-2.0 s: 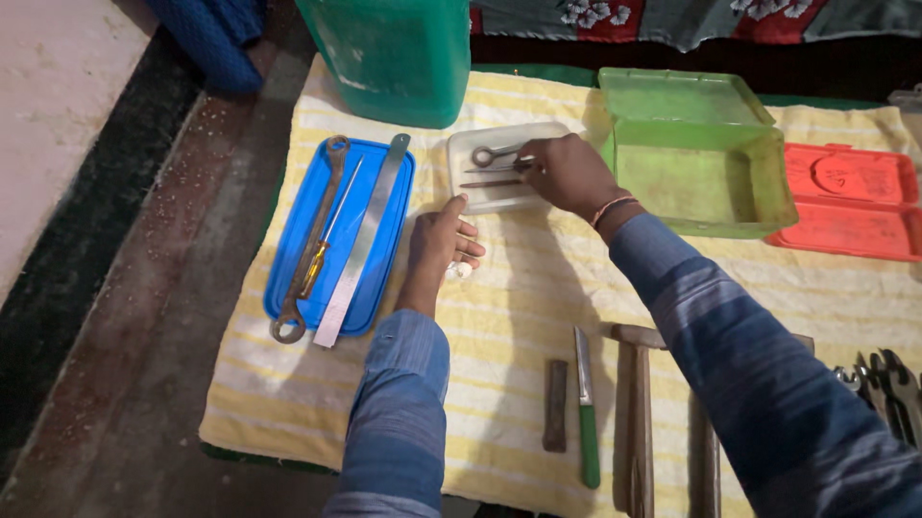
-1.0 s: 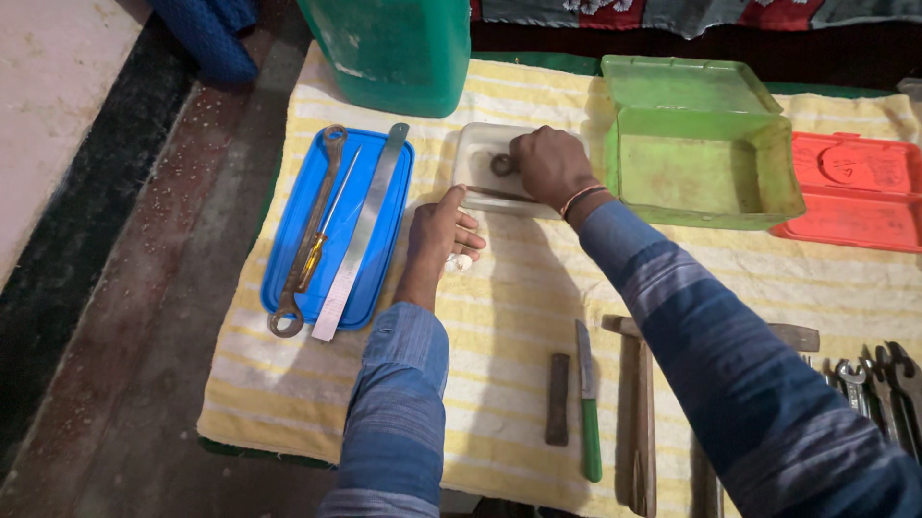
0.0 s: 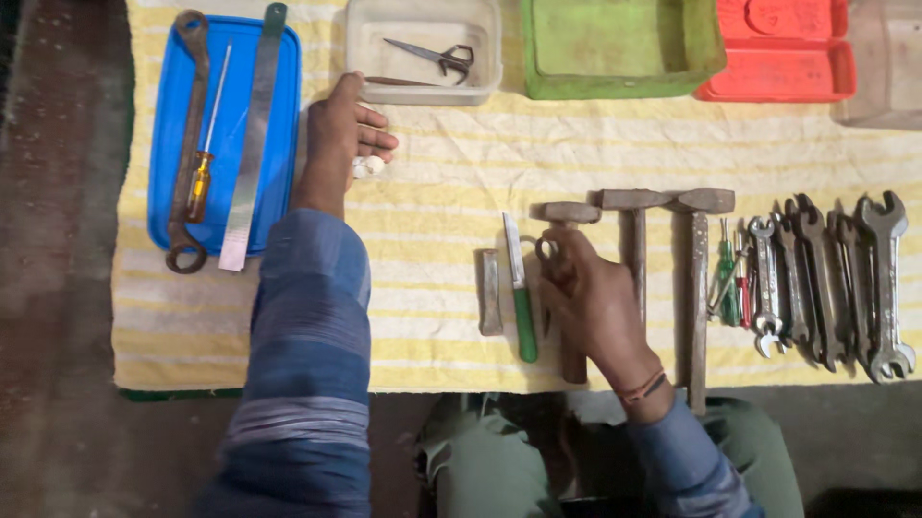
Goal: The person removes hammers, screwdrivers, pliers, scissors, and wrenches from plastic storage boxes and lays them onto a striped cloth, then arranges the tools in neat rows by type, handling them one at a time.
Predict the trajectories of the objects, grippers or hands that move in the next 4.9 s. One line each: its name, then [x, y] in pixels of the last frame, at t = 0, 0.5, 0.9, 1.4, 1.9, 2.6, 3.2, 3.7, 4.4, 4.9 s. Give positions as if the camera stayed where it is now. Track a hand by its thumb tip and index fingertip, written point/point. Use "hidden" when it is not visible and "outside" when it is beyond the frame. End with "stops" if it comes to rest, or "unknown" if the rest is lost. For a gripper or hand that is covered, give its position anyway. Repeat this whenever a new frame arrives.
small black-handled scissors: [436, 58] [436, 58] [436, 58] [427, 48] [430, 2] [455, 300] [447, 294] stops
thin rusty file: [401, 82] [401, 82] [401, 82] [401, 82] [401, 82] [401, 82] [401, 82] [385, 57] [428, 1] [503, 266]
left hand: [356, 74]/[381, 122] [350, 72]/[378, 119] [356, 70]/[382, 117] [349, 63]/[377, 113] [344, 60]/[375, 108] [356, 59]/[385, 109] [352, 65]/[380, 112] [347, 56]/[377, 103] [336, 54]/[372, 102] [347, 59]/[376, 107]
right hand: [536, 281]/[546, 234] [532, 276]/[543, 246] [469, 84]/[473, 59] [433, 49]/[438, 37] outside [445, 292]/[457, 277] [437, 59]/[444, 62] [408, 51]/[406, 51] outside [502, 264]/[511, 245]

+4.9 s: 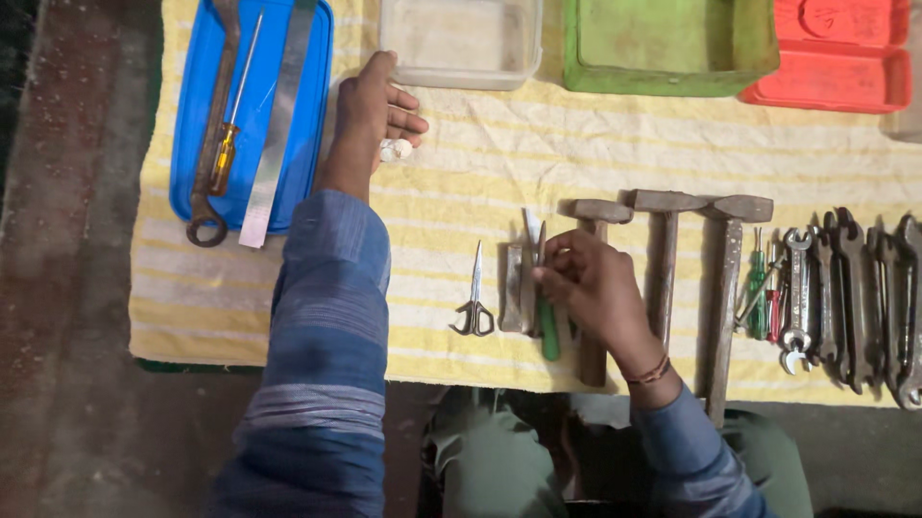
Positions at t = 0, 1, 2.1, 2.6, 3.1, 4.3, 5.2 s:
thin rusty file: [539, 273] [524, 267] [479, 241] stops
steel ruler: [279, 115] [279, 115] [268, 94] [311, 136] [426, 243] stops
long rusty ring spanner: [215, 115] [215, 115] [215, 115] [215, 115] [215, 115] [205, 76] [254, 182]
left hand: [388, 53]/[413, 103] [339, 175]/[334, 181] [182, 234]/[176, 203] [181, 231]/[165, 196] [197, 220]/[178, 185] [172, 206]/[147, 173] [178, 220]/[152, 182]
right hand: [537, 271]/[546, 252] [528, 246]/[534, 228] [261, 120]/[278, 34] [312, 153]/[309, 134] [429, 264]/[447, 191] [176, 89]/[190, 15] [252, 189]/[268, 197]

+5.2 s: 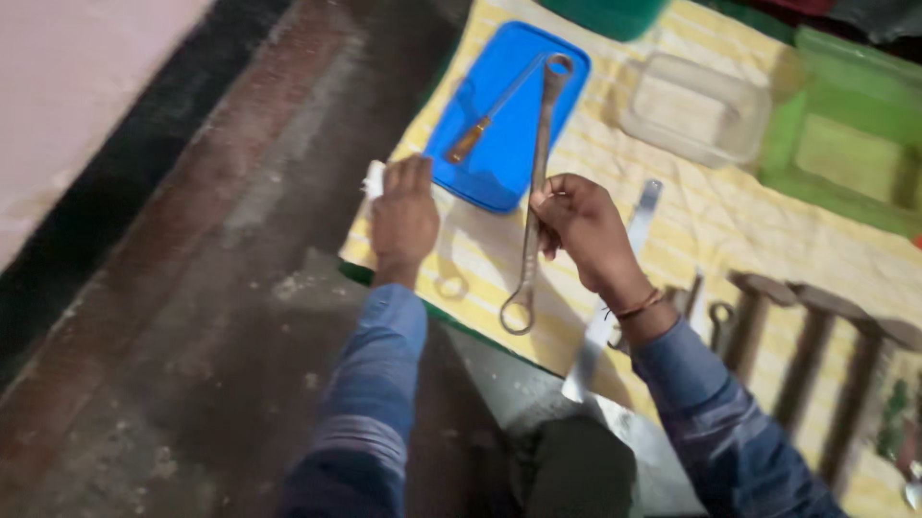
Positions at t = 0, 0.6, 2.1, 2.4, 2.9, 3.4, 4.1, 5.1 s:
long rusty ring spanner: [537, 194] [596, 284] [603, 290] stops
yellow-handled screwdriver: [491, 114] [491, 114] [495, 101] [515, 122] [567, 282] [556, 286] [498, 255] [498, 255]
left hand: [423, 192]/[423, 158] [427, 199]/[430, 167] [431, 178]/[428, 159] [435, 187]/[428, 161] [430, 194]/[430, 172] [430, 195]/[429, 161] [471, 210]/[481, 179] outside
right hand: [535, 198]/[538, 208] [591, 287]/[595, 290] [481, 113]/[487, 114] [499, 138]/[501, 140] [556, 302]/[559, 296] [556, 301]/[558, 288] outside outside

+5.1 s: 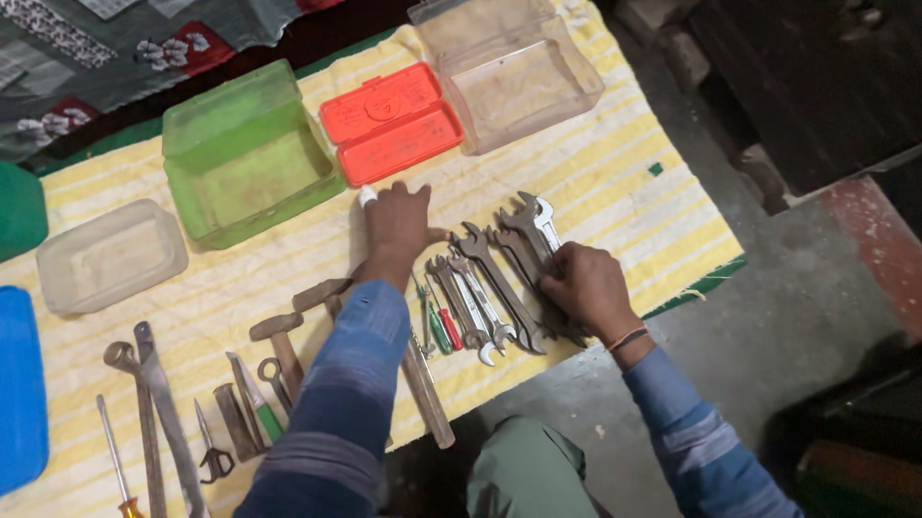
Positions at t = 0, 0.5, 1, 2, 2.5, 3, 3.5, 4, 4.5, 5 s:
large grey open-ended wrench: [552, 259] [554, 241] [545, 68] [521, 79] [518, 88] [489, 61] stops
large shiny open-ended wrench: hidden [550, 245] [550, 245] [550, 245] [550, 245] [550, 245] [550, 245] [558, 252] [580, 235] [574, 145]
left hand: [443, 236]/[423, 190] [442, 192]/[424, 185] [446, 177]/[430, 174] [443, 174]/[430, 174] [442, 175]/[427, 175] [441, 173]/[426, 173] [442, 173]/[427, 169] [444, 176]/[431, 164] [461, 186]/[450, 164] [478, 139]/[473, 133]
right hand: [546, 277]/[557, 268] [549, 251]/[553, 237] [558, 76]/[551, 70] [575, 82]/[573, 71] [569, 93]/[566, 80] [513, 88]/[508, 74] [544, 258]/[561, 237] [553, 263]/[573, 257] [577, 240]/[580, 248] [563, 162]/[567, 141]

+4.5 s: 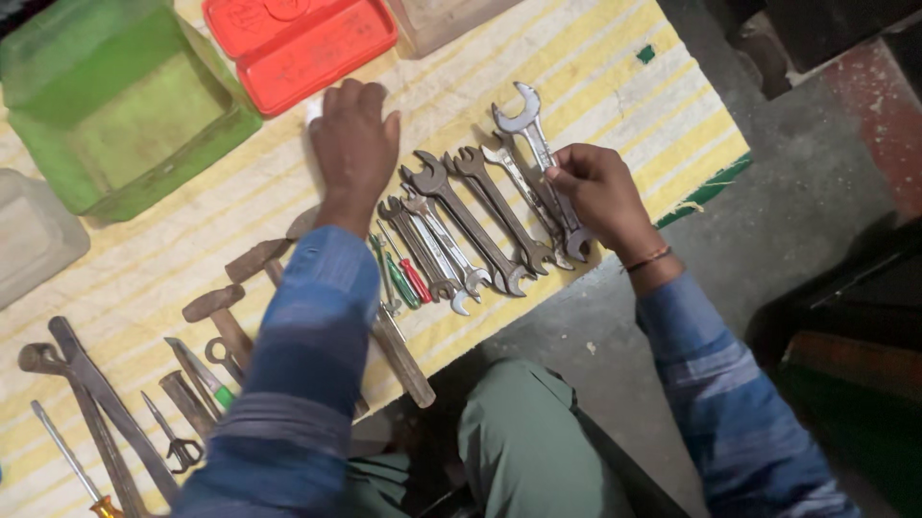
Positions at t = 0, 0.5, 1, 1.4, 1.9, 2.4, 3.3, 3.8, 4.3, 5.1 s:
large shiny open-ended wrench: [549, 170] [536, 55] outside outside outside outside outside outside stops
dark open-ended wrench: [504, 211] [504, 211] [504, 211] [504, 211] [504, 211] [504, 211] [504, 211] [504, 211] [500, 197] [560, 154]
dark open-ended wrench: [493, 216] [493, 216] [493, 216] [493, 216] [493, 216] [493, 216] [493, 216] [493, 216] [484, 198] [531, 172]
left hand: [400, 119]/[381, 92] [410, 53]/[402, 46] [405, 54]/[398, 24] [401, 57]/[396, 31] [397, 56]/[394, 27] [393, 54]/[392, 26] [389, 59]/[392, 29] [399, 62]/[404, 38] [384, 73]/[404, 23] [382, 74]/[398, 19]
right hand: [547, 172]/[551, 181] [520, 75]/[522, 43] outside outside outside outside outside [482, 244]/[483, 225] [472, 214]/[479, 181] [560, 169]/[573, 152]

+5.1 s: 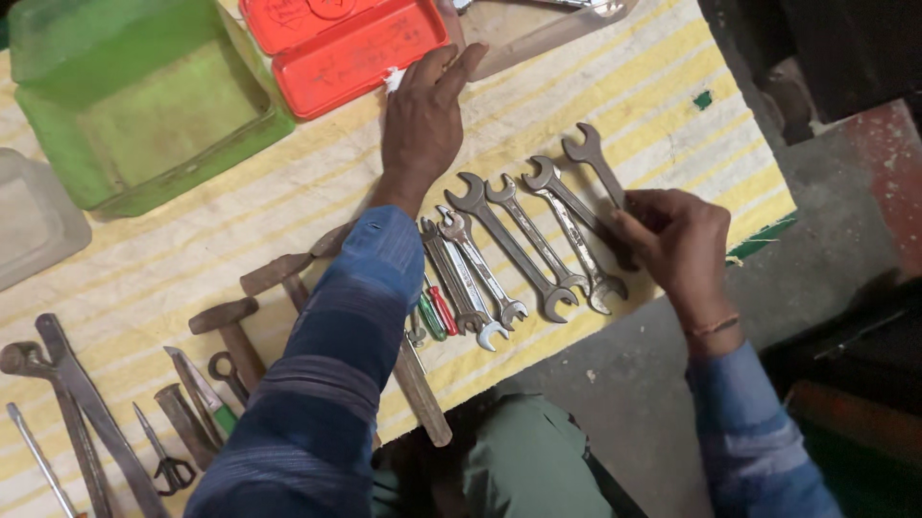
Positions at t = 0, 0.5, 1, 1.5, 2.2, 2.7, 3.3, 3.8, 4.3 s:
large dark open-ended wrench: [511, 248] [510, 243] [516, 242] [599, 5] outside outside outside hidden hidden
right hand: [618, 215]/[633, 199] [518, 265]/[528, 252] [518, 255]/[523, 248] [597, 57]/[607, 6] outside outside outside [622, 185]/[634, 160] [614, 210]/[628, 192]

